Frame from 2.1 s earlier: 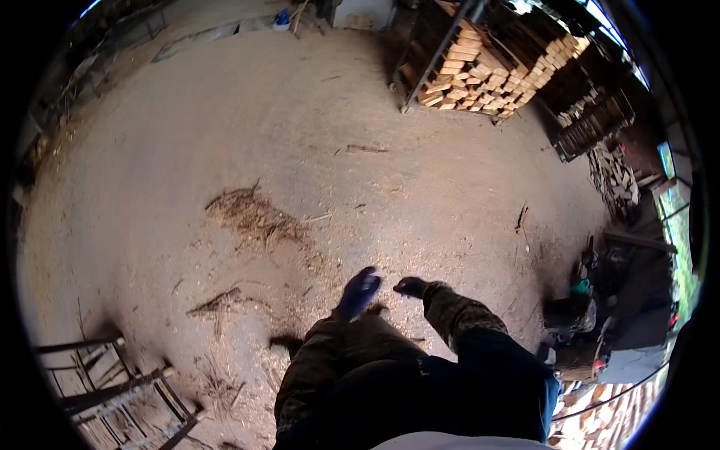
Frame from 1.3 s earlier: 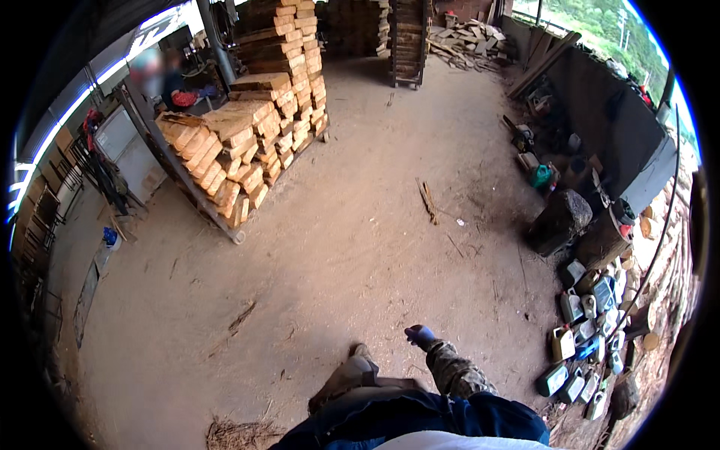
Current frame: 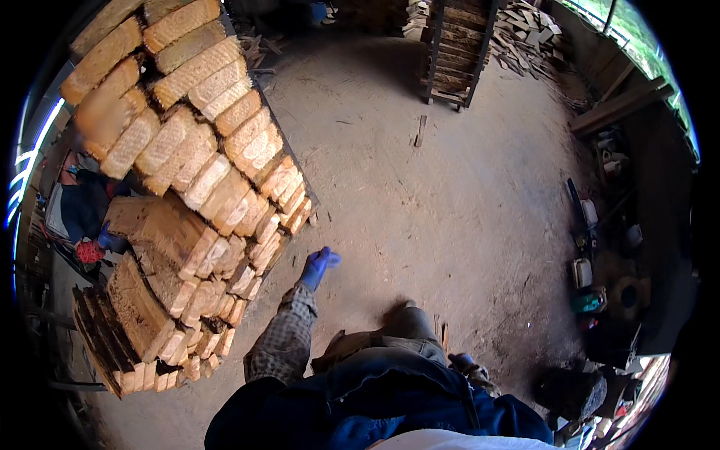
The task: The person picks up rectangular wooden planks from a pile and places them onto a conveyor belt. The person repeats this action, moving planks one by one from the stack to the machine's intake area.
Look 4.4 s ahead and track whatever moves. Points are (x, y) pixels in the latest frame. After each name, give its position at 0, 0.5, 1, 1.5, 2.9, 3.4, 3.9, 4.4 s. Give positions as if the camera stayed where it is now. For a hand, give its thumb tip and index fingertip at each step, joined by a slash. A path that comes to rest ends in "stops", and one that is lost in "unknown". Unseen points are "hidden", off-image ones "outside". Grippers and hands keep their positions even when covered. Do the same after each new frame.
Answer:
left hand: (327, 245)/(337, 255) (335, 258)/(330, 270) (349, 50)/(355, 61) (333, 84)/(331, 92) (327, 28)/(325, 30) outside outside outside
right hand: (446, 355)/(447, 361) (436, 159)/(436, 166) (446, 134)/(453, 135) (395, 49)/(398, 52) outside/(354, 0) outside outside outside

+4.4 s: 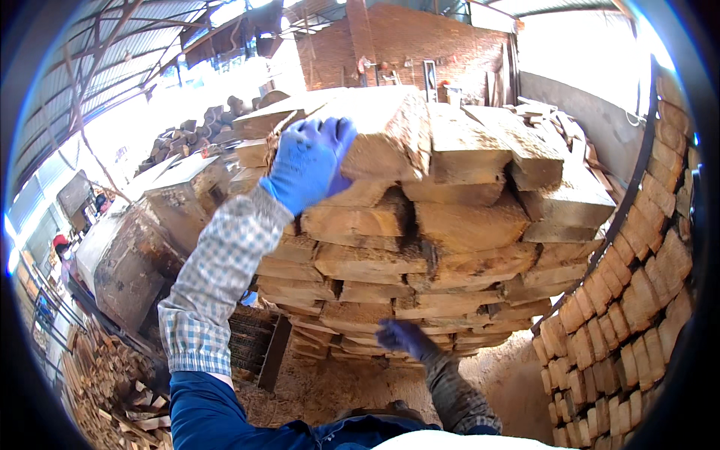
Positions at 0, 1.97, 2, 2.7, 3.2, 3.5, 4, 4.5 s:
thick wooden plank with bark edge: (377, 133) (209, 334) (207, 335) (180, 307) (181, 316) (180, 315) (180, 315) hidden
wide pale wooden plank: (568, 193) (568, 193) (568, 193) (568, 193) (568, 193) (568, 193) (568, 193) (569, 223)
left hand: (335, 159)/(343, 120) (209, 366)/(208, 369) (208, 365)/(208, 369) (192, 331)/(184, 325) (205, 331)/(196, 324) (240, 282)/(238, 266) (293, 295)/(297, 275) (379, 289)/(382, 266)
right hand: (391, 318)/(380, 325) (232, 350)/(230, 337) (231, 350)/(228, 337) (184, 322)/(183, 317) (257, 299)/(261, 284) (304, 237)/(306, 218) (543, 219)/(572, 222) (586, 211)/(600, 211)

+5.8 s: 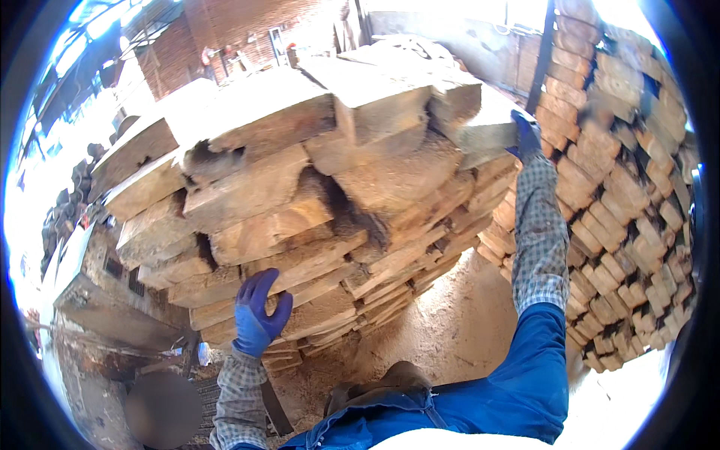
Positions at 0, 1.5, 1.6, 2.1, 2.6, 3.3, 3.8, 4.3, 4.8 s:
wide pale wooden plank: (487, 120) (509, 138) (511, 139) (523, 173) (535, 177) (519, 189) (495, 212) (399, 326) (203, 409)
left hand: (287, 295)/(275, 273) (493, 155)/(453, 130) (492, 153)/(451, 133) (471, 146)/(491, 158) (498, 178)/(477, 142) (501, 132)/(484, 102) (480, 259)/(450, 221) (369, 350)/(359, 300) (213, 432)/(197, 405)
right hand: (514, 110)/(511, 110) (563, 151)/(548, 149) (559, 152)/(546, 153) (583, 197)/(563, 191) (597, 199)/(577, 194) (568, 260)/(559, 241) (538, 247)/(526, 240) (442, 328)/(434, 321) (288, 348)/(285, 360)

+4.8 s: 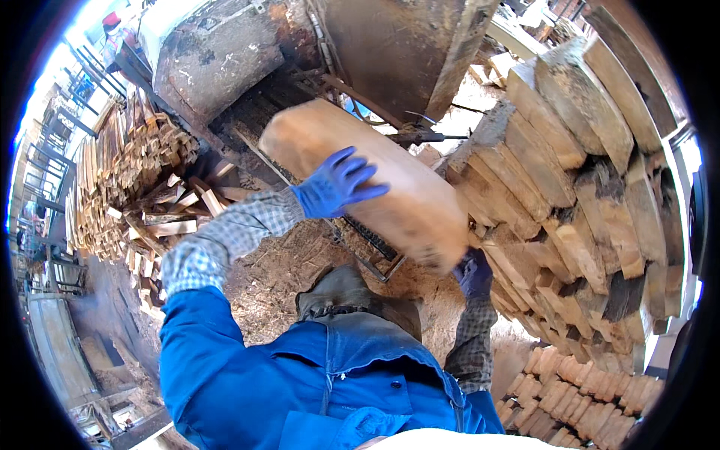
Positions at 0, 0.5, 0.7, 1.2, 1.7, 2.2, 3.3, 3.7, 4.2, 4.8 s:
wide pale wooden plank: (369, 186) (338, 186) (314, 152) (310, 116) (282, 115) (269, 107) (270, 105) (252, 100) stops
left hand: (343, 210)/(389, 186) (326, 203)/(302, 180) (295, 160)/(275, 146) (352, 144)/(345, 125) (314, 134)/(309, 118) (296, 120)/(291, 105) (288, 111)/(283, 98) (271, 101)/(265, 87) (318, 120)/(308, 103) (398, 155)/(386, 143)
right hand: (483, 247)/(462, 245) (421, 227)/(424, 243) (386, 189)/(388, 201) (352, 149)/(349, 154) (420, 198)/(419, 195) (421, 228)/(425, 229) (426, 248)/(434, 247) (423, 255)/(429, 254) (427, 253)/(430, 254) (428, 196)/(433, 190)

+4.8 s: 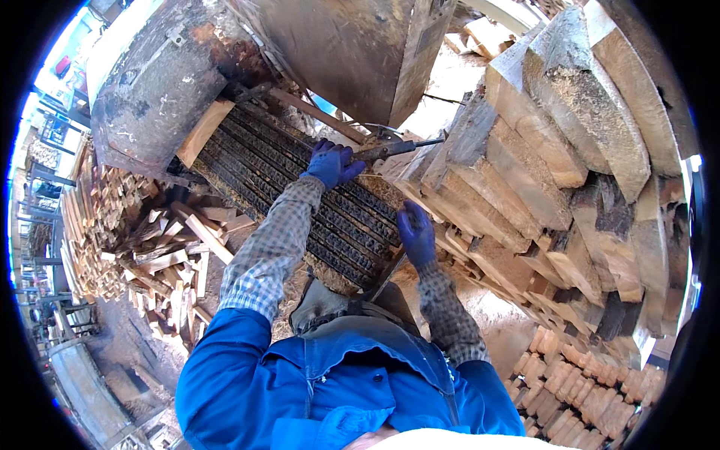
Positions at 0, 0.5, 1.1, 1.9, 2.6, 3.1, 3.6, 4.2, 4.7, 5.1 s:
left hand: (363, 168)/(350, 153) (364, 171)/(350, 157) (350, 180)/(338, 159) (351, 183)/(342, 163) (358, 181)/(348, 159) (347, 170)/(343, 157) (350, 170)/(348, 161) (343, 167)/(335, 156) (350, 171)/(343, 164) (350, 180)/(337, 163)
right hand: (400, 214)/(407, 202) (420, 133)/(426, 126) (427, 159)/(432, 155) (448, 140)/(431, 138) (467, 145)/(452, 142) (452, 140)/(440, 138) (454, 138)/(440, 137) (371, 141)/(379, 140) (372, 130)/(391, 132) (579, 225)/(617, 219)

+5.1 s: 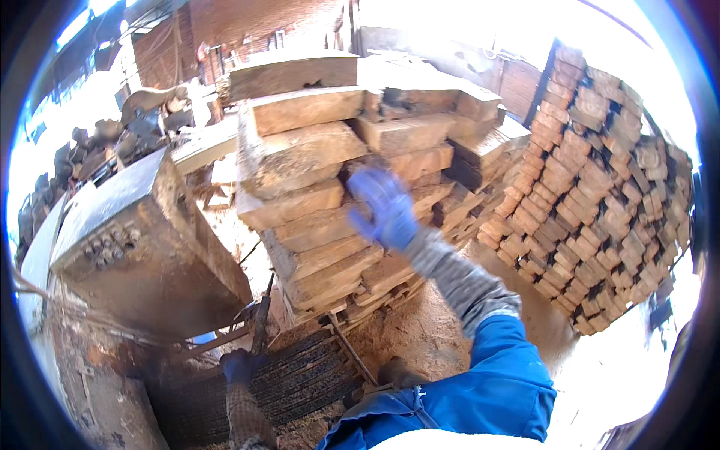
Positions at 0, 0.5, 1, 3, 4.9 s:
narrow wooden plank: (475, 99) (469, 95) (473, 105) (238, 384) (167, 392)
left hand: (265, 359)/(247, 361) (286, 365)/(267, 358) (385, 315)/(374, 305) (318, 350)/(289, 344) (190, 361)/(184, 361)
right hand: (353, 209)/(357, 176) (469, 105)/(475, 83) (496, 108)/(492, 116) (348, 333)/(342, 337) (520, 230)/(524, 232)

